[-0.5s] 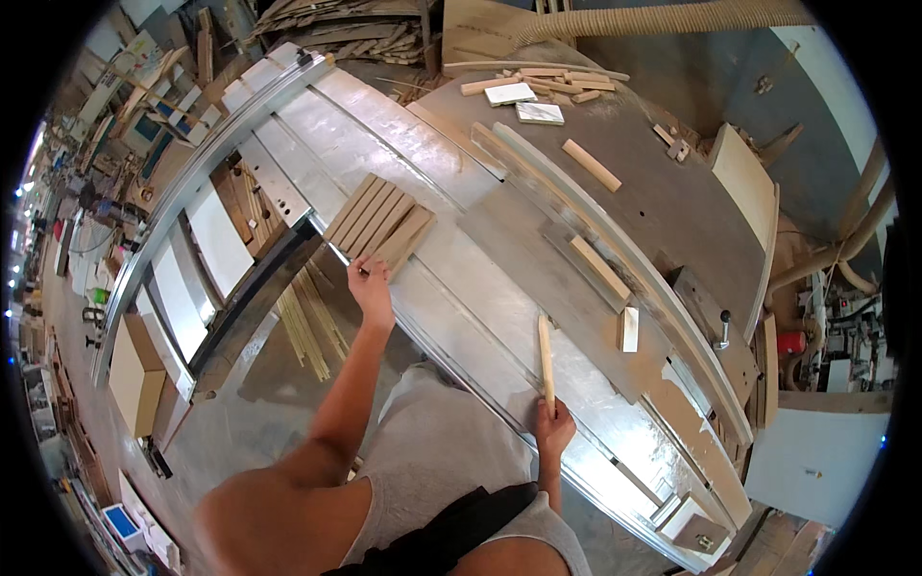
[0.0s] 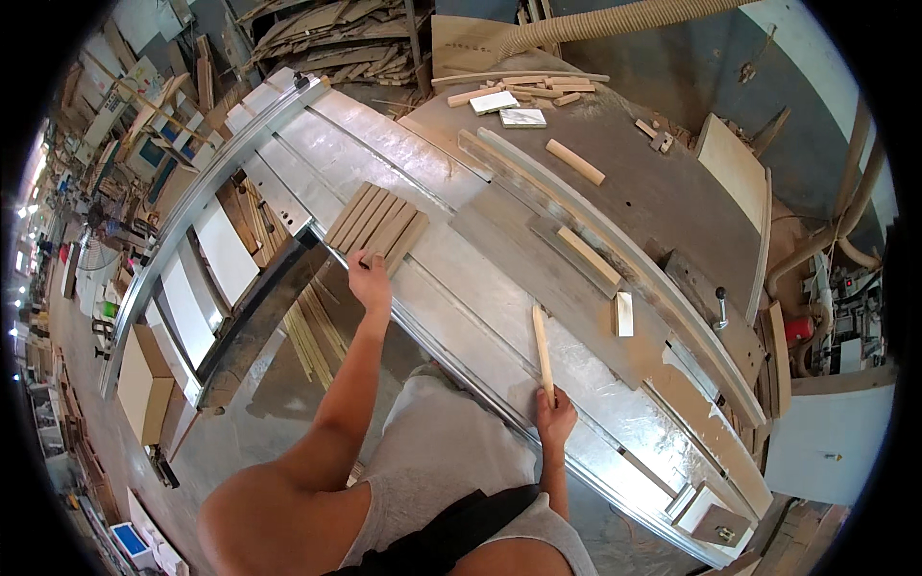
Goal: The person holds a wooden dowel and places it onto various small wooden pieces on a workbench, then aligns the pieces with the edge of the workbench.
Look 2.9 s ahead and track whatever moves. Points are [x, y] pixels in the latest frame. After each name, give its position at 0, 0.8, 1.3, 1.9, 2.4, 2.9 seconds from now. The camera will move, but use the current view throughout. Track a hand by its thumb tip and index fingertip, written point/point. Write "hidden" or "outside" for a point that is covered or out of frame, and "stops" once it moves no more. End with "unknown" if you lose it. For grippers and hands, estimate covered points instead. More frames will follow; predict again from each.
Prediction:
pointed light wooden dowel: [543, 356] [543, 351] [552, 352] [549, 349] [540, 385] [576, 381]
left hand: [378, 257]/[367, 253] [385, 263]/[368, 250] [438, 326]/[432, 312] [519, 348]/[520, 344] [521, 405]/[512, 402] [554, 386]/[554, 380]
right hand: [544, 392]/[550, 388] [544, 389]/[550, 387] [548, 389]/[548, 389] [536, 386]/[545, 385] [510, 413]/[519, 407] [489, 456]/[501, 459]

